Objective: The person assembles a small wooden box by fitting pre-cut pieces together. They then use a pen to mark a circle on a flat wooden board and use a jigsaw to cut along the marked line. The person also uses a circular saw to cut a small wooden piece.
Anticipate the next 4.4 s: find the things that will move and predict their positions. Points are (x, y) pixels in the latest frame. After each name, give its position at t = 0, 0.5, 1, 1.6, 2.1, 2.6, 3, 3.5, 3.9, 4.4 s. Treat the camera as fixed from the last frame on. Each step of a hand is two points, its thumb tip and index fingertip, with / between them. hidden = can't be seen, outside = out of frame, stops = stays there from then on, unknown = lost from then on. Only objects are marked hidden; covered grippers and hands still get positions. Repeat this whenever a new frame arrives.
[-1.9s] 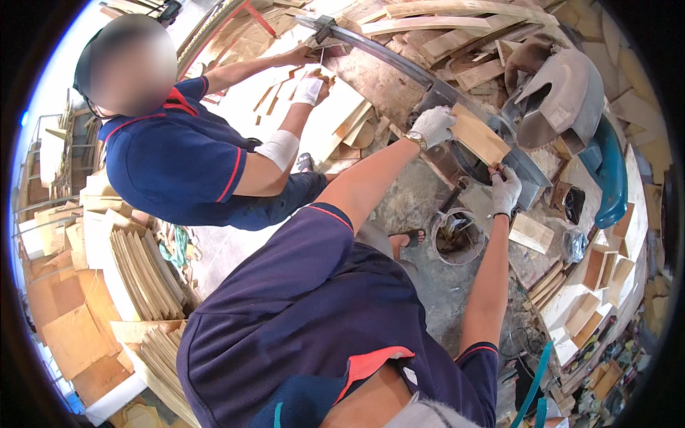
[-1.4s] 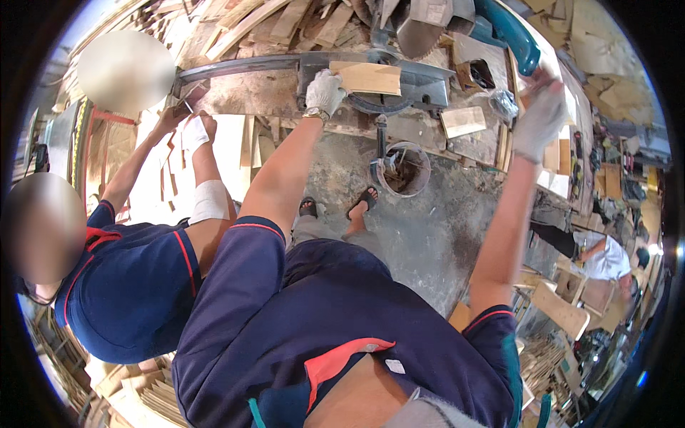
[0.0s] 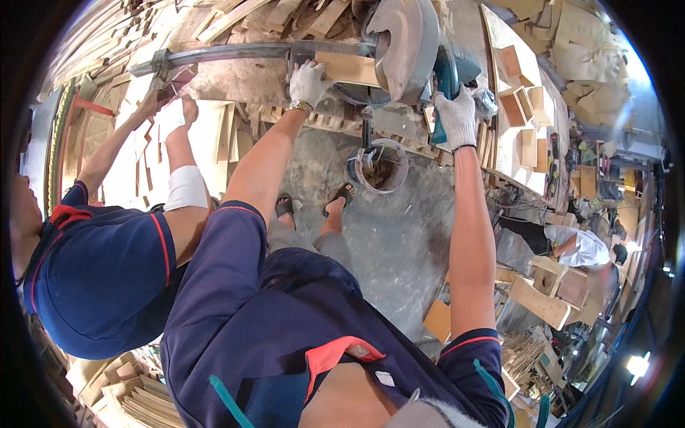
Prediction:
miter saw head with teal handle: (420, 51) (418, 55) (414, 57) (419, 98) (418, 95) (417, 92) (416, 102) hidden hidden hidden
left hand: (333, 81)/(323, 69) (334, 81)/(322, 66) (335, 82)/(323, 66) (336, 70)/(324, 61) (328, 64)/(328, 53) (335, 64)/(327, 52) (334, 65)/(329, 57) stops
right hand: (436, 94)/(441, 92) (430, 100)/(437, 96) (425, 103)/(434, 102) (428, 88)/(432, 86) (423, 78)/(432, 79) (435, 80)/(437, 81) (430, 88)/(434, 85) (428, 86)/(431, 86) stops

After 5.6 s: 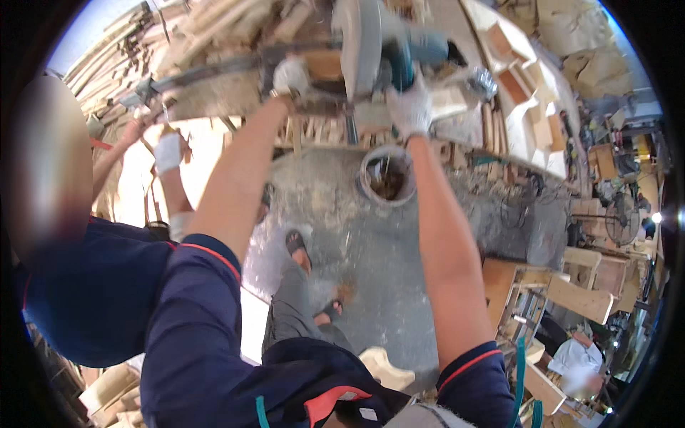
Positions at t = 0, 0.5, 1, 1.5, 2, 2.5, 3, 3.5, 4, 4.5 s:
wooden board (longer piece): (323, 66) (323, 67) (314, 72) (304, 82) (290, 93) (395, 131) (427, 123) (415, 115) (390, 120) (355, 116)
small square wooden offcut: hidden (357, 66) (349, 67) (338, 69) (337, 71) (430, 147) (474, 148) (519, 126) stops
miter saw head with teal handle: (380, 48) outside outside stops
short wooden stick: (496, 129) (496, 129) (496, 129) (496, 129) (496, 129) (496, 129) (496, 129) (496, 129) (492, 125) (446, 96)
short wooden stick: (502, 131) (502, 131) (502, 131) (502, 131) (502, 131) (502, 131) (502, 131) (498, 128) (494, 129) (442, 102)
left hand: (310, 74)/(305, 68) (322, 82)/(309, 76) (309, 90)/(298, 83) (298, 99)/(283, 80) (291, 113)/(270, 92) (390, 144)/(376, 121) (429, 136)/(411, 123) (417, 128)/(400, 118) (387, 132)/(373, 127) (351, 125)/(342, 125)
right hand: (392, 84)/(404, 75) outside (358, 68)/(369, 70) (346, 82)/(355, 76) (337, 89)/(346, 80) (418, 149)/(411, 148) (474, 150)/(469, 149) (486, 144)/(496, 146) (481, 142)/(484, 148) (431, 122)/(427, 122)

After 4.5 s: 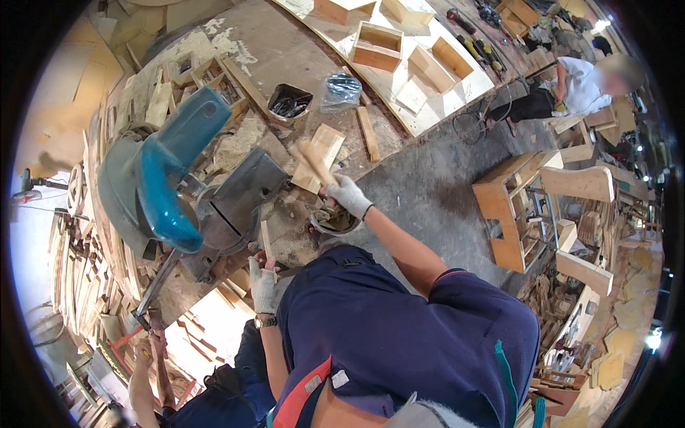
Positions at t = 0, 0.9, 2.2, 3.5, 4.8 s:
wooden board (longer piece): (267, 240) (218, 286) (212, 294) (220, 289) (223, 259)
short wooden stick: (315, 165) (238, 195) (220, 256) (219, 211) (214, 216)
short wooden stick: (319, 162) (244, 183) (224, 214) (222, 202) (211, 210)
left hand: (269, 256)/(265, 252) (225, 299)/(223, 294) (223, 301)/(216, 302) (236, 300)/(217, 299) (237, 273)/(206, 262)
right hand: (324, 187)/(323, 183) (269, 185)/(259, 169) (245, 231)/(231, 226) (236, 198)/(243, 174) (234, 203)/(228, 187)

